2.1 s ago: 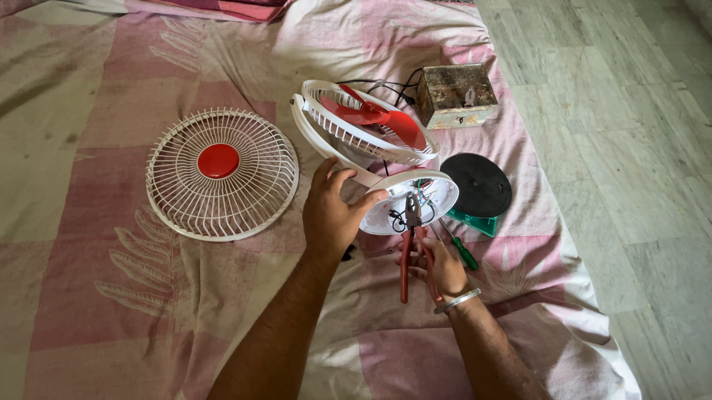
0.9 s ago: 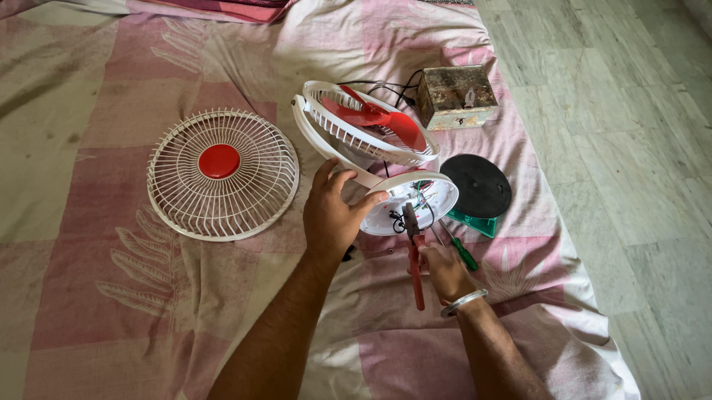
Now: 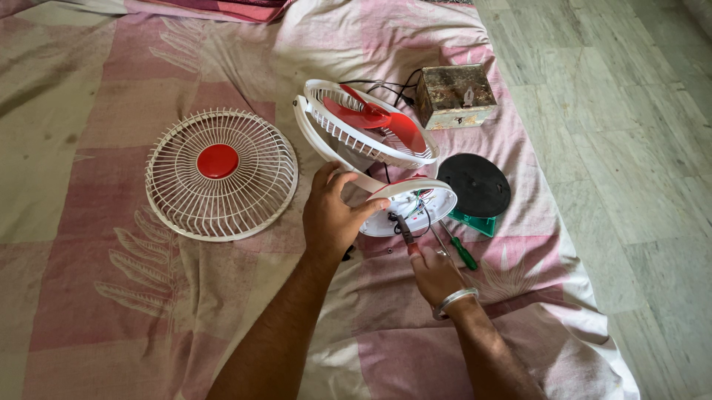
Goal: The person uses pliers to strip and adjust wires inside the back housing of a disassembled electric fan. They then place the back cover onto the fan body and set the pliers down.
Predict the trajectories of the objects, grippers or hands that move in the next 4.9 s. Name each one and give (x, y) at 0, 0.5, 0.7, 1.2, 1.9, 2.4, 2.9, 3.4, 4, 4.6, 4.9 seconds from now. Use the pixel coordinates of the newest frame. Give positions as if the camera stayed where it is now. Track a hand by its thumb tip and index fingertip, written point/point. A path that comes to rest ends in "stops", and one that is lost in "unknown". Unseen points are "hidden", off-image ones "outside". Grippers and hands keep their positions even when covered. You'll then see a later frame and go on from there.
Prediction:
red-handled pliers: (411, 243) (409, 242) (409, 243) (412, 242) (411, 243) (413, 239) (413, 239) (414, 240) (403, 262) (408, 269) (408, 269)
right hand: (417, 252)/(421, 261) (414, 251)/(420, 260) (414, 252)/(420, 263) (413, 253)/(423, 260) (414, 252)/(423, 263) (420, 248)/(422, 262) (412, 247)/(424, 255) (411, 243)/(418, 250) (407, 271)/(410, 265) (462, 250)/(467, 239) (473, 250)/(477, 241)

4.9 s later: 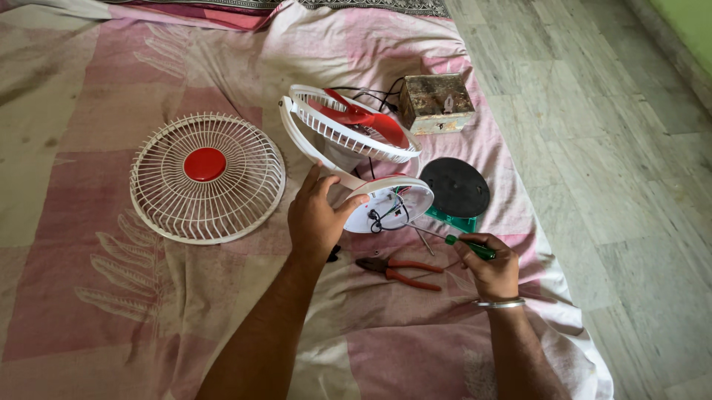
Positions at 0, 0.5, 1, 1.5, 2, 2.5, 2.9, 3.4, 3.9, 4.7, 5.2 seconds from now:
red-handled pliers: (397, 270) (397, 270) (397, 270) (397, 270) (397, 270) (397, 270) (397, 270) (397, 270) (397, 270) (395, 265) (389, 246)
green-handled screwdriver: (454, 240) (409, 234) (407, 233) (398, 234) (392, 248) (391, 249) (416, 251) (444, 249) (458, 239) stops
right hand: (458, 247)/(462, 238) (408, 242)/(415, 232) (405, 241)/(411, 231) (393, 243)/(399, 234) (388, 259)/(388, 271) (393, 264)/(394, 255) (432, 257)/(422, 244) (455, 254)/(457, 247) (463, 249)/(469, 249) (404, 288)/(406, 260) (400, 253)/(389, 268)

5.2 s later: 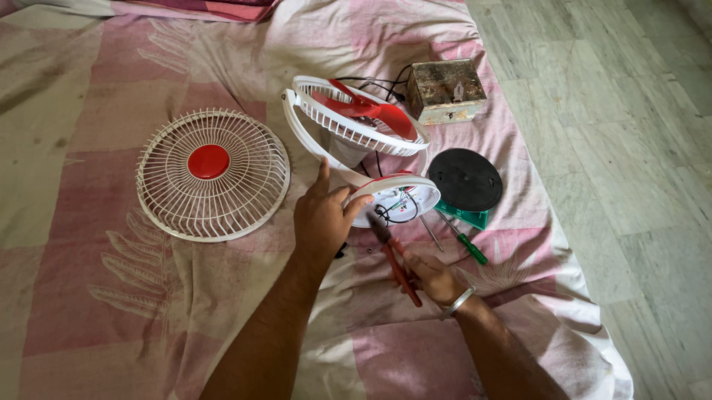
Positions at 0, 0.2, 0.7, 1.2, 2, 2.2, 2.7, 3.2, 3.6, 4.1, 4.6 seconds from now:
red-handled pliers: (392, 251) (397, 239) (396, 238) (398, 239) (401, 240) (398, 240) (399, 241) (408, 241) (408, 240) (406, 239) (407, 246)
left hand: (372, 200)/(350, 190) (372, 200)/(350, 191) (374, 202)/(352, 192) (367, 210)/(355, 196) (360, 207)/(353, 199) (360, 208)/(354, 197) (358, 210)/(353, 198) (359, 209)/(354, 198) (358, 210)/(352, 199) stops
right hand: (407, 252)/(396, 267) (414, 248)/(396, 243) (411, 245)/(399, 262) (410, 243)/(395, 257) (408, 243)/(388, 259) (406, 244)/(388, 258) (406, 245)/(386, 257) (414, 249)/(396, 257) (412, 247)/(395, 257) (410, 245)/(394, 254) (409, 250)/(398, 262)

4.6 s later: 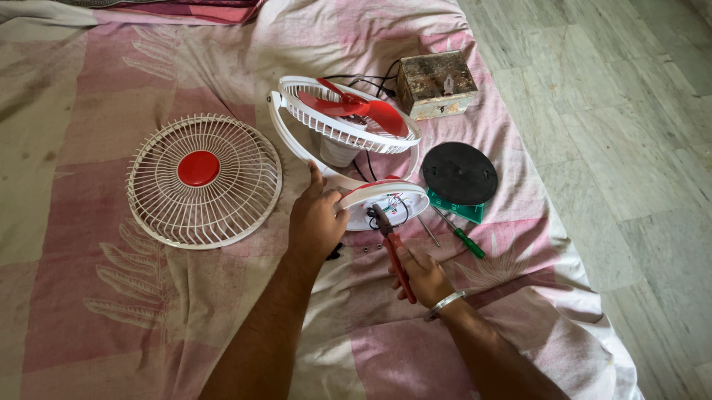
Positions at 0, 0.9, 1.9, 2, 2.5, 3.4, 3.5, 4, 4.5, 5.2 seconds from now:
red-handled pliers: (392, 244) (422, 276) (449, 255) (451, 253) (448, 256) (463, 245) (465, 256) (455, 292) (451, 289) (449, 281)
round white and red fan base: (382, 204) (379, 208) (394, 260) (393, 260) (390, 265) (385, 258) stops
left hand: (344, 211)/(338, 200) (341, 217)/(334, 206) (366, 280)/(356, 255) (365, 280)/(352, 254) (364, 267)/(350, 267) (361, 255)/(352, 245) (362, 255)/(353, 244) (365, 254)/(356, 240) (372, 257)/(357, 234) (375, 254)/(358, 226)
right hand: (403, 247)/(393, 260) (433, 283)/(443, 288) (444, 257)/(439, 255) (443, 258)/(440, 256) (438, 261)/(441, 253) (471, 246)/(459, 258) (473, 258)/(456, 263) (467, 299)/(463, 306) (463, 306)/(462, 305) (468, 297)/(459, 297)

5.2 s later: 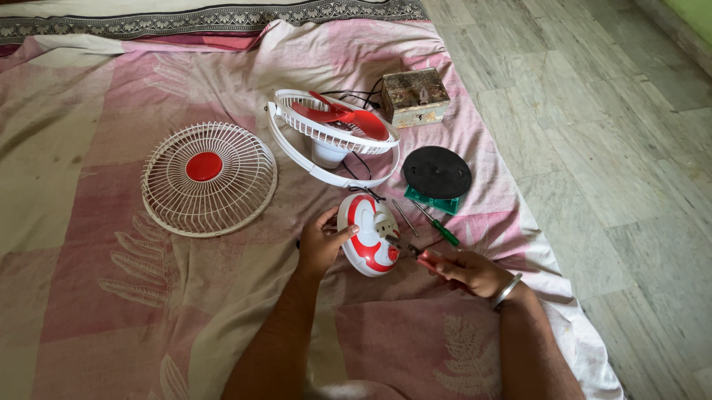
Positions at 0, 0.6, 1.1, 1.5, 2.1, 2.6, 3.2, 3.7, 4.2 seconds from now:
red-handled pliers: (423, 256) (505, 198) (510, 204) (514, 214) (506, 206) (501, 208) (499, 208) (490, 198) (446, 214)
round white and red fan base: (368, 234) (366, 235) (367, 233) (364, 231) (365, 231) (296, 229) (249, 220) stops
left hand: (356, 229)/(343, 208) (352, 228)/(341, 209) (350, 227)/(340, 210) (347, 223)/(340, 211) (329, 212)/(339, 215) (250, 207)/(262, 207) (200, 201)/(212, 201) (255, 188)/(232, 178) (322, 230)/(314, 207)
right hand: (439, 268)/(433, 271) (515, 206)/(501, 211) (526, 202)/(513, 212) (528, 207)/(516, 212) (523, 201)/(509, 206) (515, 202)/(505, 209) (512, 199)/(505, 212) (495, 199)/(485, 200) (445, 224)/(448, 221)

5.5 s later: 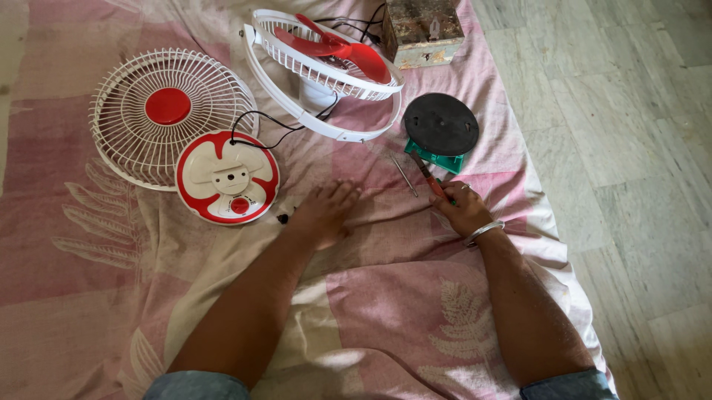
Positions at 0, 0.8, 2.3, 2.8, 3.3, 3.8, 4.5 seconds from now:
red-handled pliers: (433, 183) (433, 185) (433, 188) (429, 189) (392, 220) (398, 222) (406, 226)
left hand: (351, 231)/(357, 186) (340, 223)/(364, 200) (310, 193)/(303, 190) (311, 160)/(306, 158) (342, 164)/(339, 161) (375, 208)/(372, 205) (383, 214)/(370, 161)
right hand: (434, 198)/(444, 192) (431, 201)/(437, 199) (430, 202)/(438, 198) (428, 206)/(434, 200) (397, 232)/(407, 226) (389, 215)/(389, 191) (421, 191)/(421, 185)

